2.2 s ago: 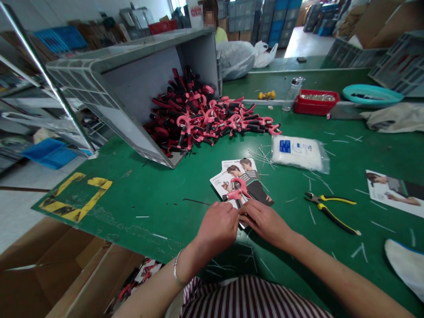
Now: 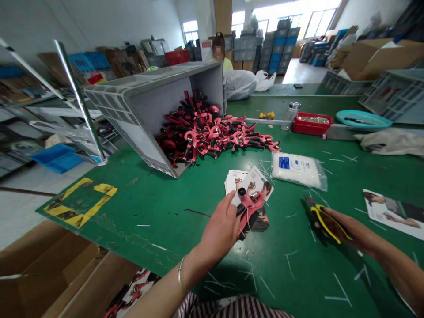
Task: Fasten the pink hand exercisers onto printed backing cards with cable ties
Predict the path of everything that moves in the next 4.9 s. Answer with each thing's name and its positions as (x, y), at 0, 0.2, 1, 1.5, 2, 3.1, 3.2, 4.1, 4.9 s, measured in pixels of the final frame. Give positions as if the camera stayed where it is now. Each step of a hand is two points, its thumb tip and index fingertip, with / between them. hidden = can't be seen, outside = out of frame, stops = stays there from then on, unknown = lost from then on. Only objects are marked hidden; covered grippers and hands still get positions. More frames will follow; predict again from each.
pink hand exerciser on printed backing card: (252, 201) (257, 202) (261, 206) (250, 211) (236, 189) (238, 188) (238, 190) (228, 189) (255, 224)
yellow and black cutting pliers: (321, 217) (303, 221) (286, 240) (274, 231) (267, 242) (259, 239) (259, 238) (285, 233) (323, 237)
left hand: (239, 216)/(241, 210) (243, 224)/(248, 218) (247, 221)/(251, 217) (241, 220)/(237, 201) (236, 203)/(231, 195) (241, 209)/(232, 197) (242, 210)/(233, 199) (231, 204)/(223, 196) (253, 233)/(241, 219)
right hand: (322, 210)/(314, 216) (301, 223)/(293, 223) (283, 241)/(273, 244) (269, 240)/(269, 241) (265, 250)/(257, 231) (252, 246)/(247, 239) (252, 243)/(245, 235) (279, 240)/(273, 232) (285, 235)/(278, 234)

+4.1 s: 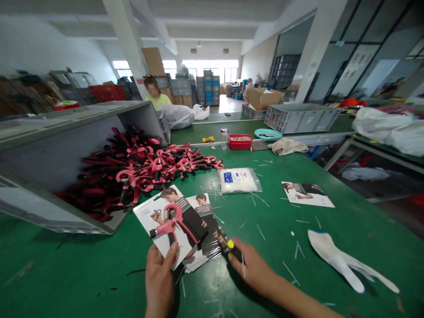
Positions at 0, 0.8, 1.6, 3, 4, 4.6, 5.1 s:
pink hand exerciser on printed backing card: (172, 226) (206, 252) (205, 215) (216, 252) (221, 204) (215, 198) (175, 225)
yellow and black cutting pliers: (233, 248) (265, 233) stops
left hand: (176, 243)/(170, 235) (203, 266)/(195, 253) unknown
right hand: (231, 258)/(226, 251) (233, 251)/(230, 251) (217, 226)/(213, 224) (214, 223)/(214, 225) (211, 263)/(211, 273) (200, 286)/(201, 296) (208, 286)/(210, 297)

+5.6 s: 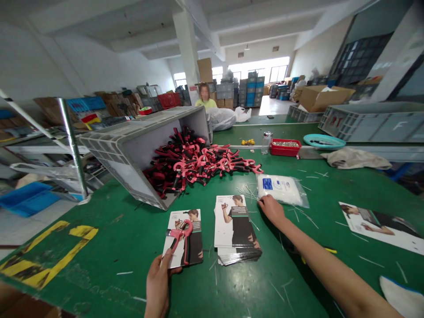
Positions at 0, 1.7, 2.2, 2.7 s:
right hand: (260, 201)/(261, 202) (343, 246)/(334, 241) (336, 245)/(329, 239) (345, 229)/(338, 222)

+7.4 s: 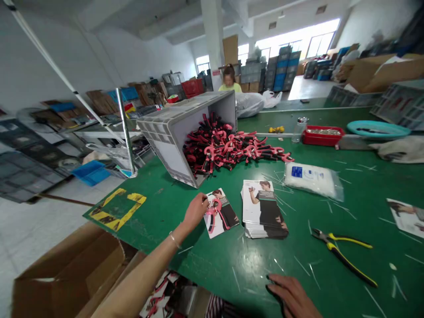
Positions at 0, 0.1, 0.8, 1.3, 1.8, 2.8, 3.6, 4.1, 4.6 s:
pink hand exerciser on printed backing card: (217, 212) (217, 213) (214, 229) (226, 245) (233, 251) (227, 235) (231, 230) hidden hidden
yellow and black cutting pliers: (336, 245) (336, 245) (336, 245) (336, 245) (336, 245) hidden (252, 239) (286, 225) (329, 236)
left hand: (209, 200)/(211, 200) (202, 210)/(204, 210) (198, 217)/(201, 210) (220, 233)/(225, 226) (228, 244)/(232, 230) (220, 252)/(218, 240) (226, 244)/(221, 240) unknown
right hand: (282, 305)/(266, 291) (268, 284)/(251, 272) (221, 237)/(220, 230) (232, 256)/(231, 247) (238, 261)/(235, 251) unknown

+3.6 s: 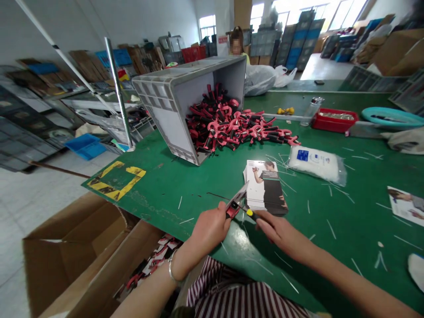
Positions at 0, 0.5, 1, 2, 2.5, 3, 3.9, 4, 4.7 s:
yellow and black cutting pliers: (253, 216) (289, 205) (321, 209) stops
printed backing card: (264, 183) (264, 183) (264, 183) (240, 187) (236, 190) (237, 190) (240, 193) (242, 194) (244, 198)
white cable tie: hidden hidden hidden (274, 170) (255, 177) (257, 180) (254, 186) (252, 185) (251, 189)
right hand: (267, 223)/(257, 218) (296, 206)/(284, 201) (300, 188)/(295, 186) (268, 174)/(268, 175) (251, 177)/(249, 177) (254, 179)/(251, 179) (250, 185)/(245, 184) (250, 186)/(246, 186) (253, 190)/(250, 191)

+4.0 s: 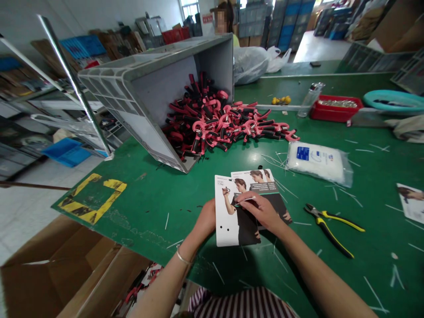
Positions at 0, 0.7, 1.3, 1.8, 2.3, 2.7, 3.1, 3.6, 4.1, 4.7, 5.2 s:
printed backing card: (236, 210) (239, 217) (241, 222) (238, 220) (232, 216) (236, 207) (245, 203) (260, 217) (261, 235) (266, 245) (257, 238)
white cable tie: (247, 201) (246, 207) (247, 210) (241, 213) (238, 208) (247, 204) hidden hidden hidden hidden hidden
white cable tie: hidden hidden hidden hidden hidden hidden (278, 160) (288, 180) (273, 203) (263, 200) (251, 209)
left hand: (231, 209)/(230, 205) (232, 223)/(238, 214) (233, 232)/(241, 229) (232, 224)/(235, 225) (220, 207)/(222, 199) (231, 210)/(228, 195) (230, 211)/(231, 206) (238, 205)/(238, 200) (241, 213)/(243, 209) (237, 210)/(240, 214) (223, 228)/(230, 226)
right hand: (245, 203)/(240, 202) (249, 208)/(245, 208) (248, 210)/(246, 209) (247, 210)/(240, 215) (243, 208)/(243, 210) (265, 197)/(263, 197) (278, 165)/(277, 165) (288, 173)/(286, 175) (267, 205)/(264, 202) (256, 206)/(257, 205) (241, 202)/(243, 201)

